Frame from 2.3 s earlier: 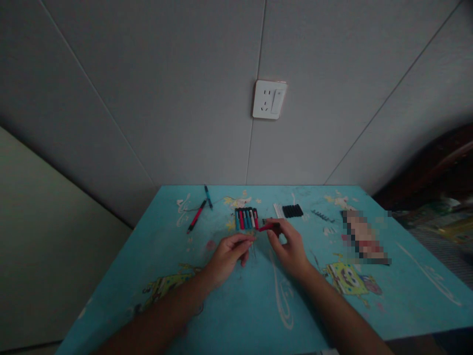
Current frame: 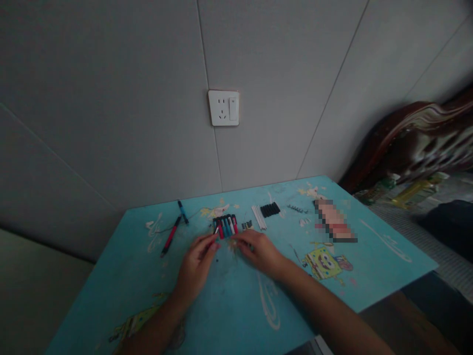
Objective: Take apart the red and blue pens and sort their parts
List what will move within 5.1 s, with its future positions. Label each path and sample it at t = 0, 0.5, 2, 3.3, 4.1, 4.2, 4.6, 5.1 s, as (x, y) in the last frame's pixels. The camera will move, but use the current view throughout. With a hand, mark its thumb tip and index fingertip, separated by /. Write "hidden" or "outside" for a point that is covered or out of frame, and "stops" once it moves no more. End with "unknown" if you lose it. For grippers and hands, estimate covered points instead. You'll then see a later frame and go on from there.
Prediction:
red pen: (171, 237) (171, 237) (171, 237) (208, 245) (225, 251) stops
red pen barrel with black clip: (211, 243) (208, 235) (209, 228) (211, 233) stops
left hand: (215, 246)/(219, 236) (202, 247)/(213, 239) (215, 242)/(216, 235) (204, 249)/(208, 241) (213, 259)/(221, 250) stops
right hand: (241, 244)/(233, 238) (283, 214)/(278, 209) (289, 216)/(289, 215) (250, 237)/(243, 228) (243, 240)/(248, 256) (243, 240)/(248, 253) (244, 242)/(241, 246) (246, 237)/(241, 235)

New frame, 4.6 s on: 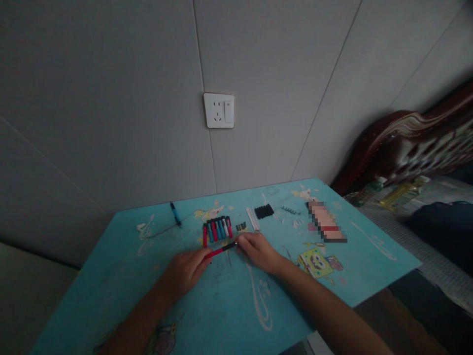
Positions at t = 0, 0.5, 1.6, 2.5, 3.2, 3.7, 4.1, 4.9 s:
red pen: (217, 251) (218, 250) (219, 254) (220, 252) (219, 258) (215, 262) (221, 259) (222, 261)
black pen grip: (228, 247) (227, 244) (230, 248) (232, 247) (231, 252) (226, 257) hidden hidden
left hand: (207, 261)/(212, 254) (206, 259)/(212, 253) (208, 262)/(213, 257) (211, 259)/(216, 252) (214, 264)/(210, 268) (208, 266)/(207, 273) (208, 261)/(215, 258) (214, 263)/(208, 280)
right hand: (238, 243)/(235, 248) (240, 239)/(235, 237) (300, 216)/(300, 215) (250, 229)/(246, 229) (232, 253)/(236, 257) (225, 263)/(232, 261) (233, 261)/(232, 267) (233, 256)/(236, 256)

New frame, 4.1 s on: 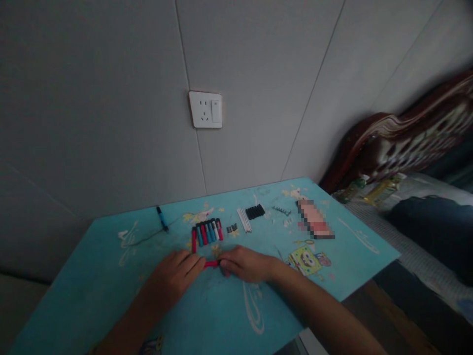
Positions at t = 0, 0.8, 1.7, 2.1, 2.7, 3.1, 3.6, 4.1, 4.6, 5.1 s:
black pen grip: hidden hidden hidden (211, 256) (211, 259) (215, 257) (212, 255) (226, 239) (225, 249) (250, 229)
left hand: (197, 267)/(204, 263) (203, 269)/(198, 287) (207, 269)/(206, 279) (202, 265)/(199, 268) (205, 268)/(201, 270) (205, 267)/(201, 269) (203, 265)/(206, 259) (194, 265)/(204, 254) (196, 266)/(205, 259) (194, 263)/(203, 254)
right hand: (223, 265)/(222, 272) (222, 261)/(226, 260) (214, 266)/(219, 266) (216, 261)/(210, 253) (214, 265)/(210, 257) (214, 262)/(210, 251) (216, 259)/(209, 255) (229, 241)/(228, 237) (224, 251)/(218, 248) (244, 228)/(245, 229)

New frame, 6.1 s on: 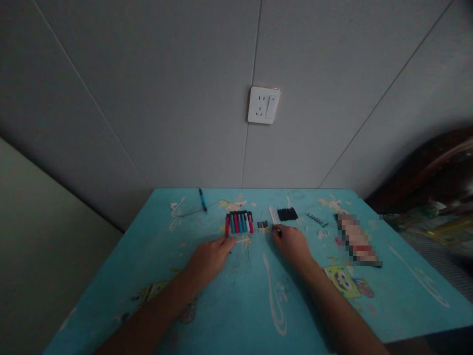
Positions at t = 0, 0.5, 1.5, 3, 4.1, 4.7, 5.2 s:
black pen grip: (279, 233) (279, 234) (277, 231) (299, 212) stops
right hand: (277, 232)/(275, 230) (276, 232)/(273, 231) (275, 232)/(272, 224) (302, 213)/(300, 213) (300, 215)/(298, 211) stops

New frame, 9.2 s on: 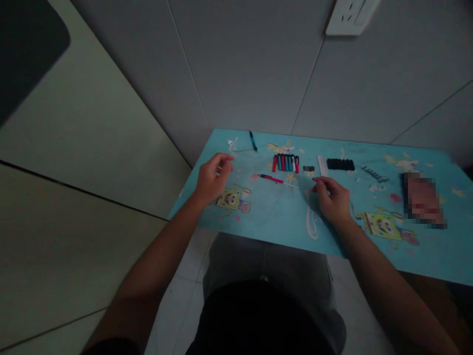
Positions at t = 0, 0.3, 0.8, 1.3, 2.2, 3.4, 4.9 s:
red pen: (271, 178) (271, 178) (271, 178) (271, 178) (283, 179) (283, 180) (305, 171)
white ink refill: (290, 184) (290, 184) (290, 184) (290, 184) hidden (326, 163) (336, 157)
left hand: (230, 165)/(233, 161) (244, 273)/(256, 262) (206, 257)/(206, 259) unknown
right hand: (321, 181)/(315, 179) (320, 185)/(314, 182) (315, 188)/(309, 185) (312, 190)/(306, 187) (292, 183)/(292, 184) (330, 169)/(327, 169) (307, 174)/(301, 170)

